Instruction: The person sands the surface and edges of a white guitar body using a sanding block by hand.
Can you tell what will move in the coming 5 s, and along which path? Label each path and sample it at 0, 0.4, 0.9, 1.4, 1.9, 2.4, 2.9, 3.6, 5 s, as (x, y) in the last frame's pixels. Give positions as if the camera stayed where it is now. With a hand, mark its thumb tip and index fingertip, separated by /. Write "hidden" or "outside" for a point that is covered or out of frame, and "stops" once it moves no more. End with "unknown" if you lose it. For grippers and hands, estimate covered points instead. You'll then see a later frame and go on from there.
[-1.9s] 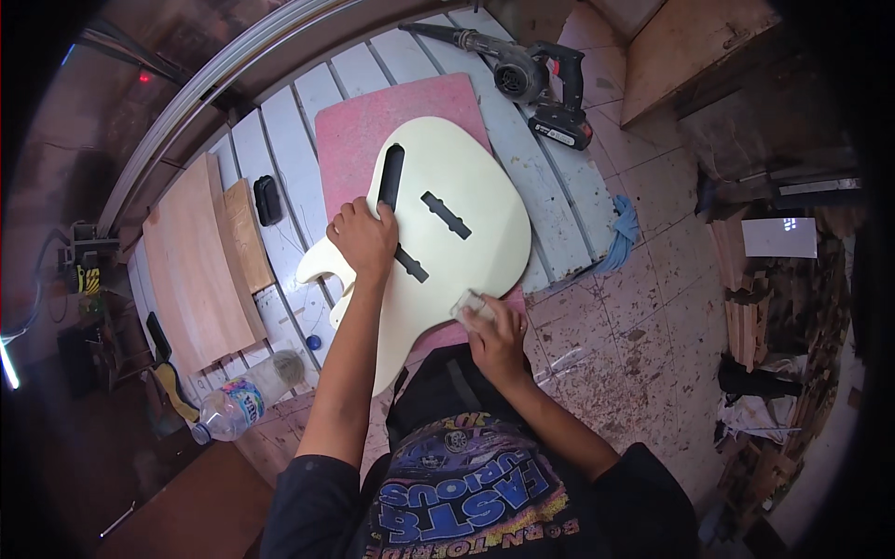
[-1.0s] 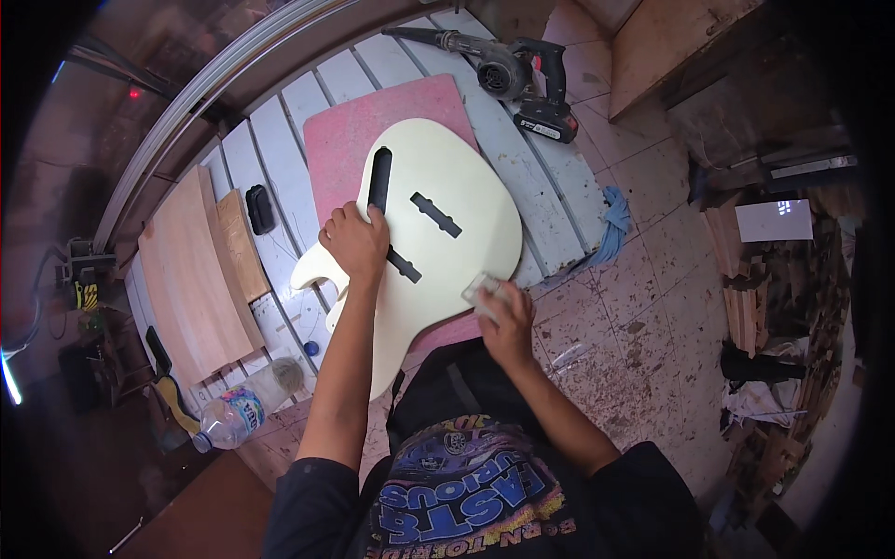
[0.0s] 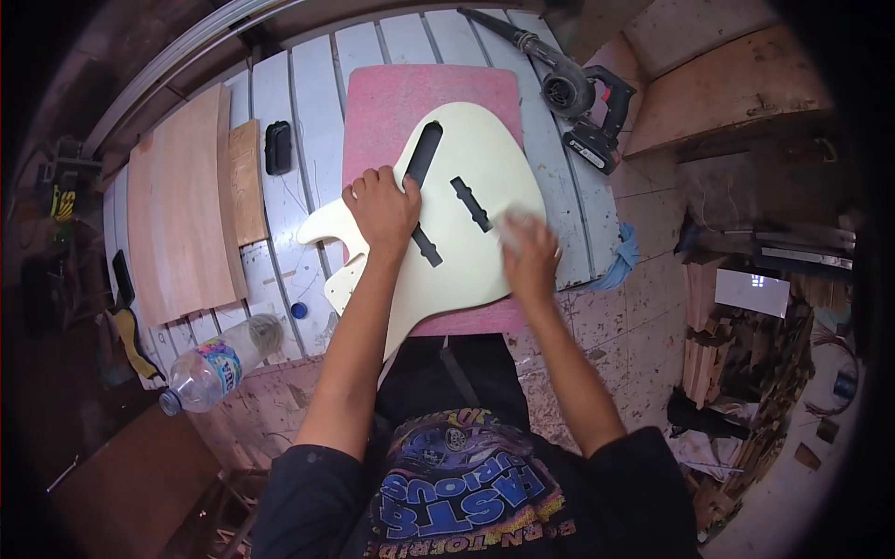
white guitar body: (445, 228) (442, 229) (446, 232) (442, 229) (443, 231) (443, 230) (444, 231) (441, 224) (425, 231)
sanding block: (516, 228) (501, 233) (496, 151) (466, 105) (464, 117) (453, 110) (461, 111) (530, 127) (424, 157)
left hand: (406, 179)/(388, 176) (407, 180)/(391, 176) (413, 182)/(397, 178) (414, 183)/(399, 179) (415, 184)/(399, 177) (416, 184)/(400, 177) (416, 184)/(400, 173) (433, 176)/(403, 153) (392, 228)/(358, 199)
right hand: (503, 252)/(501, 224) (498, 252)/(494, 223) (494, 171)/(488, 141) (468, 130)/(460, 103) (463, 134)/(449, 111) (458, 128)/(441, 107) (456, 129)/(439, 106) (523, 141)/(524, 113) (431, 168)/(412, 142)

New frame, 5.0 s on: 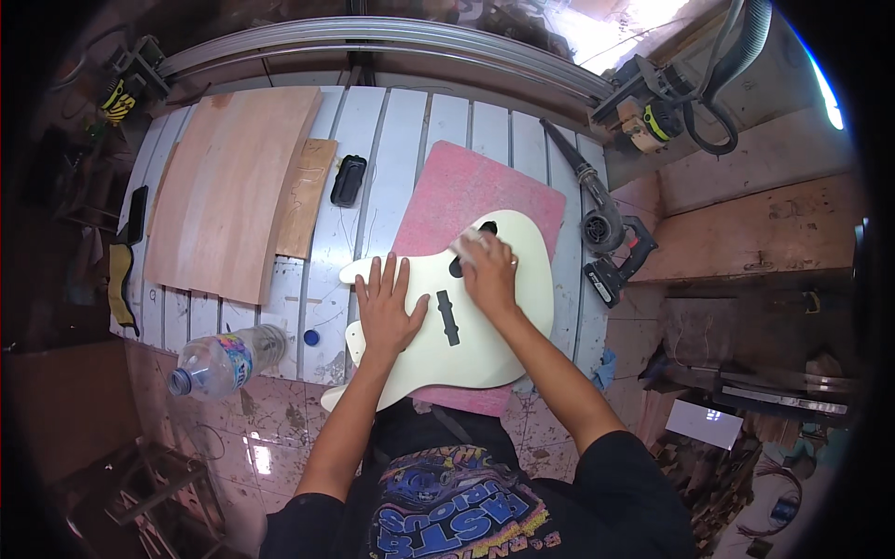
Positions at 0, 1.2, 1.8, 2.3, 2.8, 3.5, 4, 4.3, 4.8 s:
sanding block: (471, 246) (484, 225) (511, 233) (505, 207) (516, 230) (499, 252) (481, 273) (477, 281) (472, 289)
right hand: (472, 257)/(467, 229) (478, 243)/(476, 218) (503, 239)/(505, 215) (504, 226)/(504, 203) (507, 237)/(507, 215) (499, 263)/(499, 237) (485, 291)/(479, 265) (482, 293)/(480, 270) (476, 304)/(471, 280)

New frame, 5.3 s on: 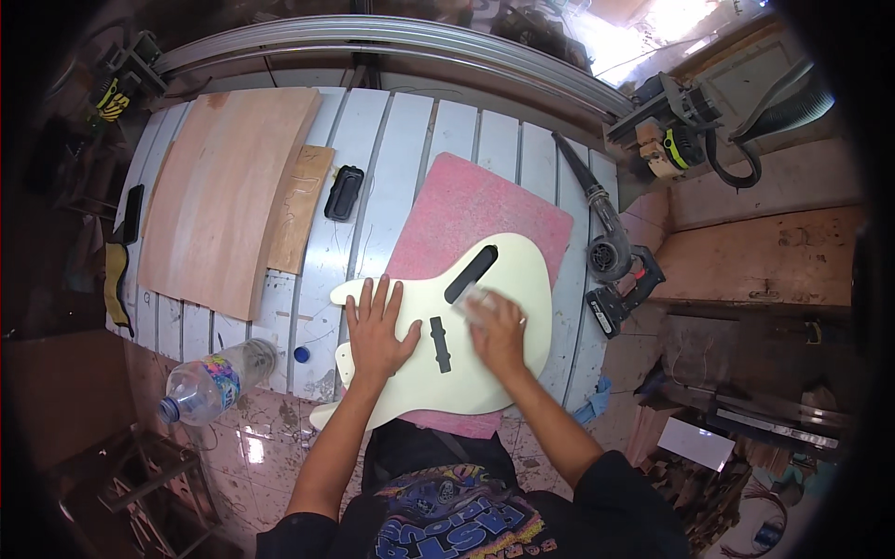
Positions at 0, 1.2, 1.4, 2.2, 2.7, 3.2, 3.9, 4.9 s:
sanding block: (473, 302) (524, 285) (514, 331) (470, 352) (463, 364) (466, 353) (466, 336) (537, 410)
right hand: (479, 318)/(475, 295) (523, 307)/(524, 284) (511, 344)/(511, 322) (468, 365)/(462, 347) (462, 375)/(454, 357) (464, 371)/(458, 353) (465, 356)/(461, 335) (537, 403)/(544, 385)

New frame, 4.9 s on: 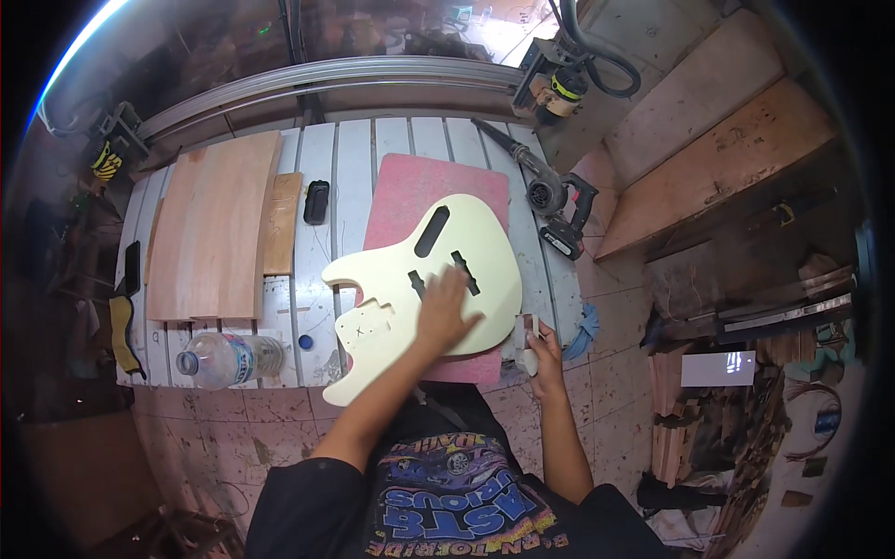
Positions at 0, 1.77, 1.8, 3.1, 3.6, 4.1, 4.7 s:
sanding block: (531, 344) (527, 356) (526, 357) (502, 318) (467, 345) (497, 319) (499, 311)
left hand: (478, 312)/(458, 272) (417, 310)/(381, 268) (426, 324)/(393, 280) (386, 388)/(367, 347) (404, 369)/(390, 324) (420, 359)/(416, 305) (417, 311)/(408, 268)
right hand: (528, 335)/(529, 320) (543, 346)/(524, 331) (543, 347)/(524, 332) (492, 330)/(504, 310) (466, 355)/(475, 334) (489, 334)/(499, 313) (489, 325)/(503, 305)

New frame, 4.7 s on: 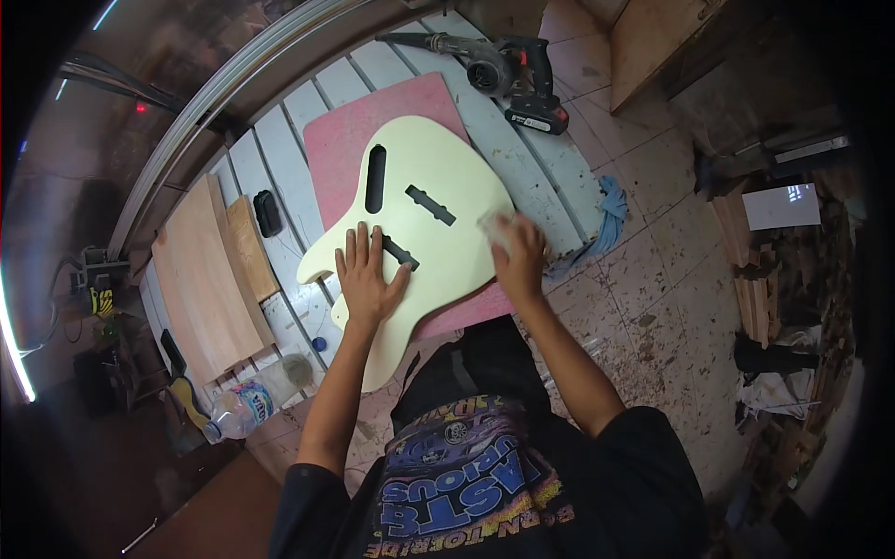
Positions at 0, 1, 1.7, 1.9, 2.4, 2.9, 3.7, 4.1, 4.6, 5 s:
white guitar body: (408, 236) (407, 237) (408, 240) (408, 233) (408, 229) (405, 230) (400, 228) (368, 214) (244, 273) (261, 264)
sanding block: (496, 226) (497, 228) (486, 267) (527, 182) (552, 238) (558, 214) hidden hidden (560, 233) (560, 233)
grey piece of sandpaper: hidden hidden hidden hidden hidden (572, 196) (498, 190) (495, 172) (444, 198) (492, 224)
left hand: (406, 266)/(375, 228) (405, 264)/(377, 228) (402, 266)/(373, 229) (404, 266)/(376, 231) (406, 366)/(371, 343) (409, 369)/(361, 352) (346, 367)/(352, 357) (307, 372)/(284, 350) (206, 364)/(153, 341) (268, 359)/(223, 336)
right hand: (493, 246)/(496, 219) (494, 251)/(497, 223) (488, 277)/(491, 254) (521, 206)/(528, 185) (565, 215)/(551, 212) (563, 197)/(574, 200) (501, 172)/(494, 177) (495, 155)/(485, 163) (448, 176)/(435, 181) (486, 194)/(468, 190)

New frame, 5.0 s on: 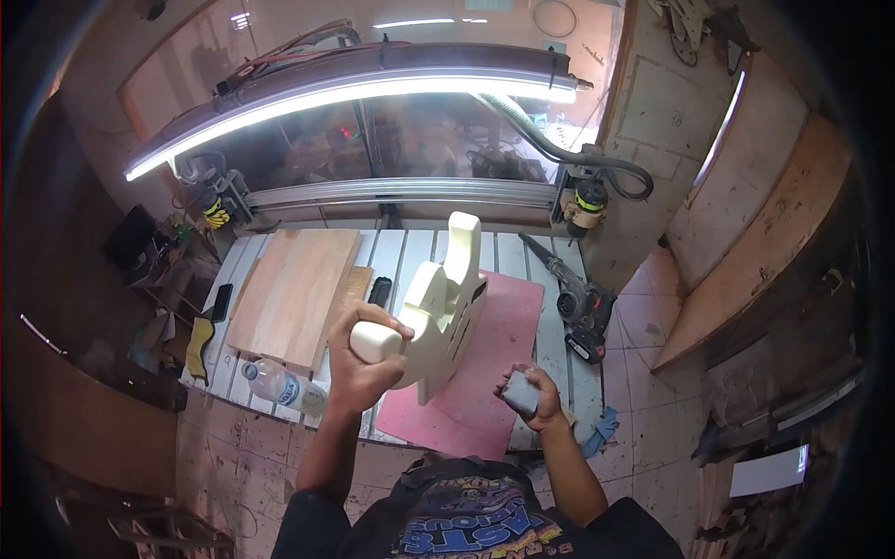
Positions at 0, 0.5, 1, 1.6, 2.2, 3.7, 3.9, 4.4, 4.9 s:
white guitar body: (438, 319) (433, 324) (455, 351) (470, 359) (473, 349) (470, 350) (473, 346) (469, 338) (463, 327)
grey piece of sandpaper: (520, 393) (461, 371) (435, 424) (454, 415) (442, 392) (443, 402) (435, 410) (415, 432) (403, 412)
left hand: (398, 357)/(391, 329) (406, 410)/(362, 372) (459, 468)/(391, 447) (475, 486)/(408, 458) (470, 474)/(407, 442) (455, 492)/(391, 438) (458, 486)/(392, 423) (434, 469)/(383, 390) (420, 442)/(364, 375)
right hand: (527, 373)/(518, 366) (474, 407)/(457, 375) (465, 469)/(426, 426) (471, 467)/(437, 422) (472, 424)/(440, 398) (449, 468)/(423, 417) (450, 466)/(425, 417) (424, 459)/(418, 394) (420, 447)/(406, 393)

